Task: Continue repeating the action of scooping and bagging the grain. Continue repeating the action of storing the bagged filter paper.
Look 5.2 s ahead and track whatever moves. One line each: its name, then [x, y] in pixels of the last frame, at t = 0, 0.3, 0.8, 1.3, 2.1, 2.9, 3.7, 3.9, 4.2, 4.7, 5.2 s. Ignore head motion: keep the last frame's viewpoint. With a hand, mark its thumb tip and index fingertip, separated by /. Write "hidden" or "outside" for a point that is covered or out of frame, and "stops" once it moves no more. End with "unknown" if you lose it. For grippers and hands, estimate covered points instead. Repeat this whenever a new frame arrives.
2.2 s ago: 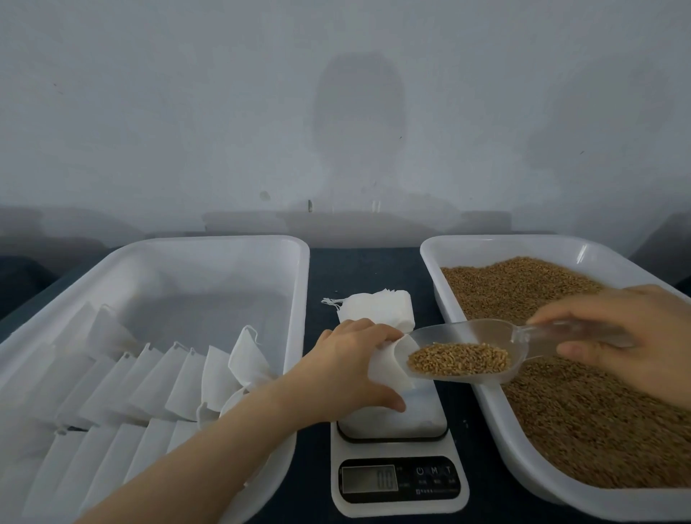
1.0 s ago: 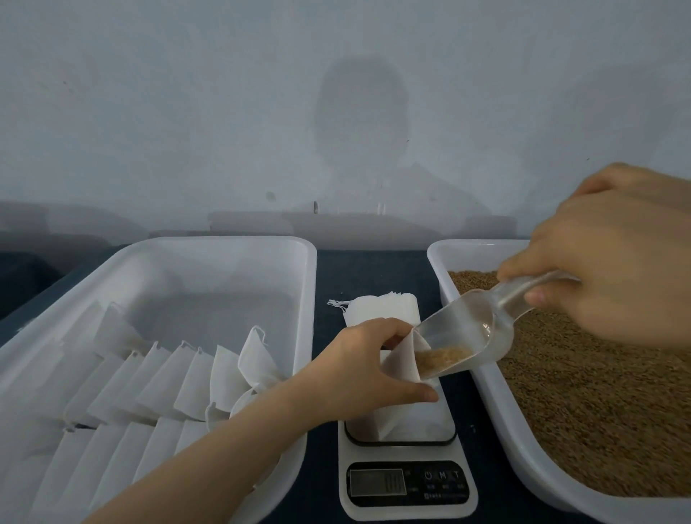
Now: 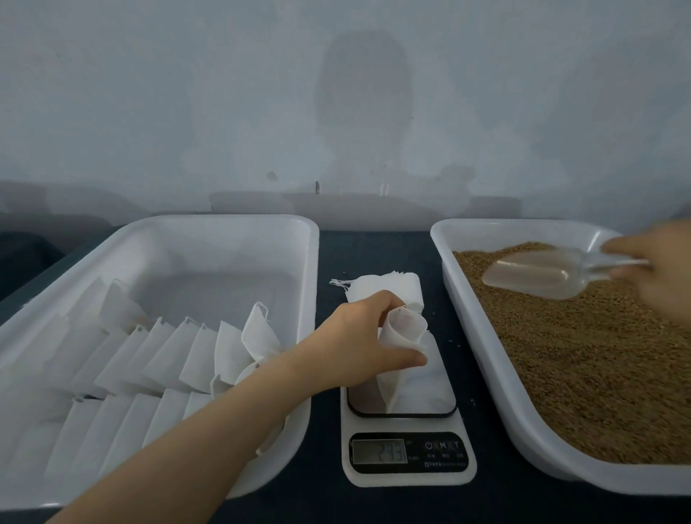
clear plastic scoop: [556, 272] [548, 313] [526, 315] [539, 307] [516, 303] [466, 288] [512, 312] [512, 313] [512, 294] stops
white filter paper bag: [397, 351] [398, 350] [398, 350] [400, 347] [402, 348] [401, 348] [398, 349] [399, 349] [398, 347] [421, 332] [404, 342]
left hand: [429, 355]/[410, 311] [430, 355]/[411, 311] [430, 355]/[412, 311] [430, 356]/[413, 311] [430, 354]/[415, 311] [431, 350]/[414, 309] [430, 347]/[410, 311] [431, 350]/[411, 311] [427, 349]/[410, 312] [412, 349]/[408, 313] [398, 331]/[382, 329]
right hand: [603, 272]/[597, 258] [602, 317]/[584, 311] [565, 320]/[551, 318] [582, 325]/[572, 310] [594, 293]/[562, 265] [527, 239]/[502, 237] [529, 323]/[553, 342] [525, 315]/[541, 307] [410, 341]/[401, 322] [424, 308]/[416, 296] [409, 338]/[418, 332]

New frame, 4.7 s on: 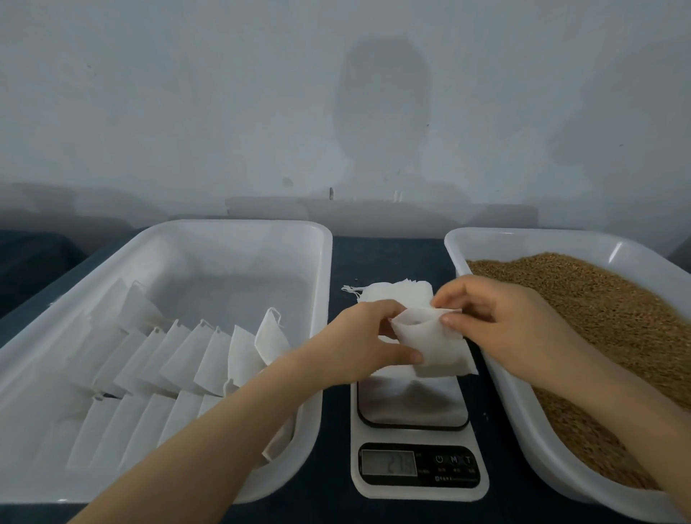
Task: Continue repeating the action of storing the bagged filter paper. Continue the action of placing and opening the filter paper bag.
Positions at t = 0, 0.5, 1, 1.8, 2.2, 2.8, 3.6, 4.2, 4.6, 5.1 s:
white filter paper bag: [434, 342] [418, 352] [423, 355] [424, 354] [424, 354] [424, 354] [267, 249] [161, 305] stops
white filter paper bag: hidden hidden hidden hidden hidden hidden [400, 298] [400, 298] [400, 298] [416, 297]
left hand: [424, 359]/[421, 323] [410, 340]/[394, 338] [414, 342]/[412, 341] [416, 352]/[416, 346] [414, 351]/[415, 342] [415, 351]/[413, 338] [258, 230]/[253, 248] [151, 292]/[141, 281] [373, 264]/[368, 268] [371, 306]/[379, 303]
right hand: [437, 318]/[429, 306] [422, 348]/[431, 343] [429, 342]/[430, 346] [432, 334]/[432, 333] [432, 335]/[431, 331] [431, 335]/[430, 332] [468, 299]/[450, 285] [472, 293]/[457, 282] [500, 282]/[483, 270] [497, 281]/[479, 270]

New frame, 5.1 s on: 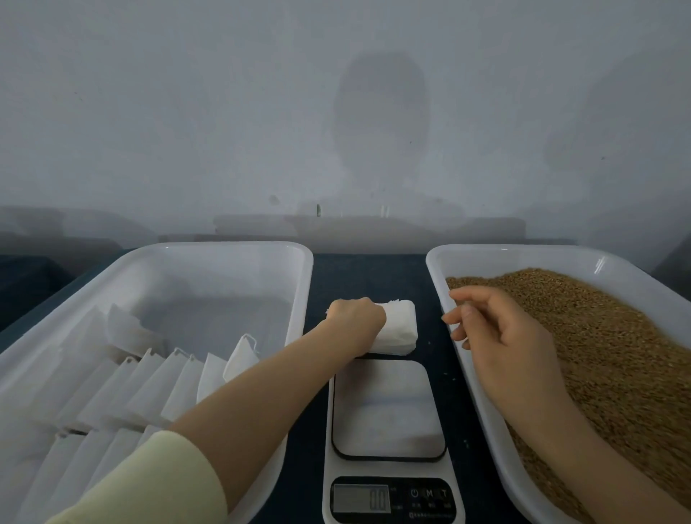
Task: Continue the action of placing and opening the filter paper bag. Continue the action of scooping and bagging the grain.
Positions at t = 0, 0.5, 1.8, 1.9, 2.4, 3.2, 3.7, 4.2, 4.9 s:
clear plastic scoop: [504, 335] [504, 335] [504, 335] [504, 335] [504, 335] [504, 335] [504, 335] [504, 335] [522, 333]
white filter paper bag: [393, 320] [388, 316] [406, 352] [408, 353] [389, 347] [389, 345] [402, 354] [398, 372] [396, 380]
left hand: [351, 328]/[360, 325] [359, 306]/[361, 308] [395, 381]/[395, 368] [392, 384]/[392, 366] [400, 348]/[389, 359] [388, 343]/[383, 355] [422, 378]/[406, 373] [429, 394]/[410, 335] [432, 399]/[406, 347]
right hand: [466, 308]/[448, 296] [467, 309]/[447, 298] [410, 338]/[424, 298] [410, 340]/[423, 300] [399, 335]/[400, 342] [407, 344]/[407, 347] [399, 347]/[398, 371] [401, 363]/[401, 393] [537, 354]/[569, 359]

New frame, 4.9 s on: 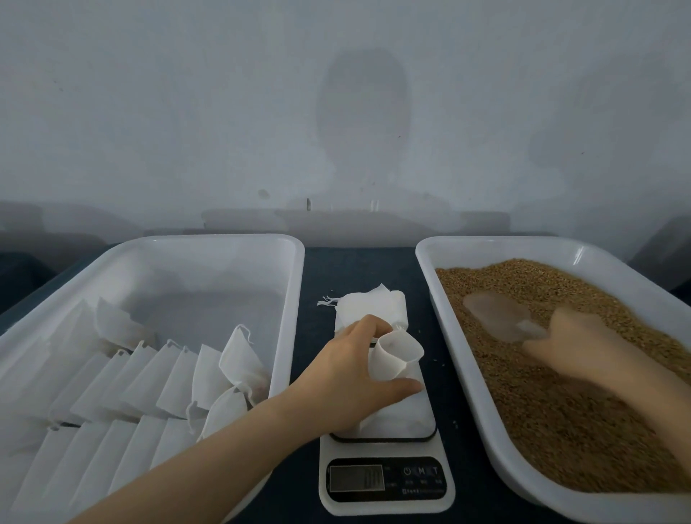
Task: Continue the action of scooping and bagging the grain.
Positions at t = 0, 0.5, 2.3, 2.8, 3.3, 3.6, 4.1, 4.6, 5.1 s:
clear plastic scoop: [507, 319] [490, 323] [462, 329] [526, 318] [562, 312] [527, 339] [525, 337] [523, 328] [512, 339]
left hand: [424, 381]/[399, 332] [418, 378]/[391, 330] [425, 390]/[401, 336] [413, 372]/[388, 335] [410, 371]/[389, 336] stops
right hand: [522, 338]/[551, 343] [500, 342]/[523, 344] [503, 292]/[485, 288] unknown

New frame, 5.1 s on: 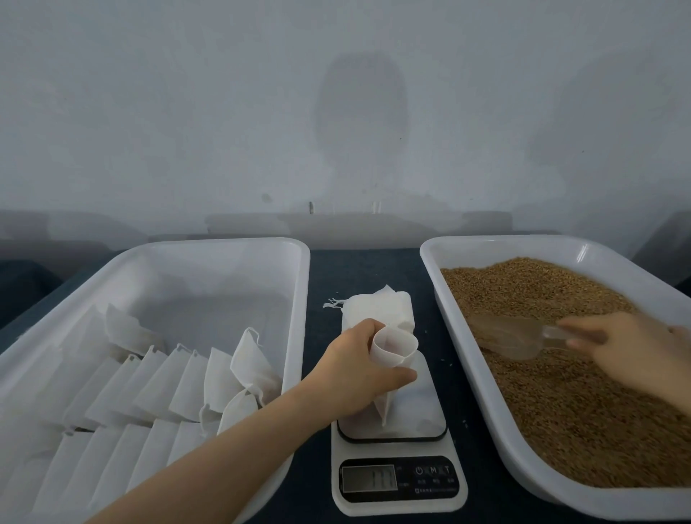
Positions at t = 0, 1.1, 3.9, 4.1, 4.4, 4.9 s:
clear plastic scoop: [518, 337] [524, 310] hidden [527, 306] [511, 332] [514, 333]
right hand: [565, 342]/[550, 325] [584, 331]/[569, 302] unknown

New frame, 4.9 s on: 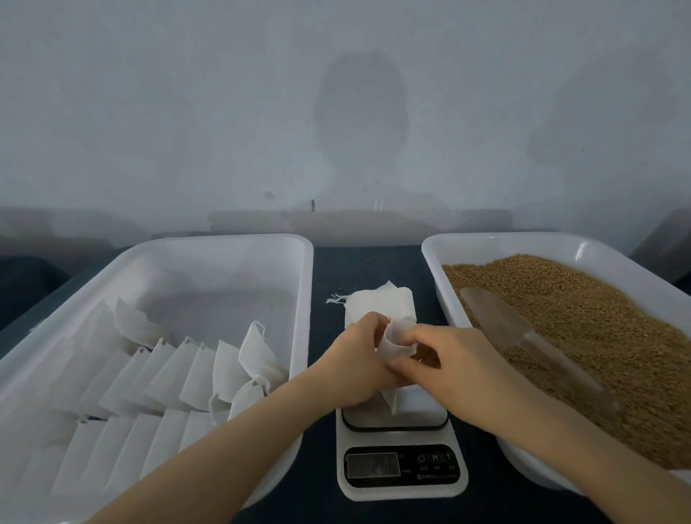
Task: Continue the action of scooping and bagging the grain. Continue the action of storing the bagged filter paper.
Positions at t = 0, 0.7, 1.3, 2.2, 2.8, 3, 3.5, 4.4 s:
white filter paper bag: [395, 348] [401, 347] [394, 357] [393, 358] [393, 358] [393, 362] [366, 336] [164, 319]
left hand: [418, 370]/[400, 327] [394, 355]/[380, 321] [372, 347]/[376, 344] [377, 357]/[380, 343] [379, 357]/[383, 343] [387, 362]/[384, 345] [364, 315]/[355, 338] [168, 341]/[156, 340]
right hand: [389, 351]/[386, 339] [412, 326]/[392, 291] [416, 334]/[401, 303] [418, 341]/[405, 305] [417, 344]/[404, 309] [407, 348]/[404, 344] [374, 312]/[368, 297] [378, 334]/[367, 327]

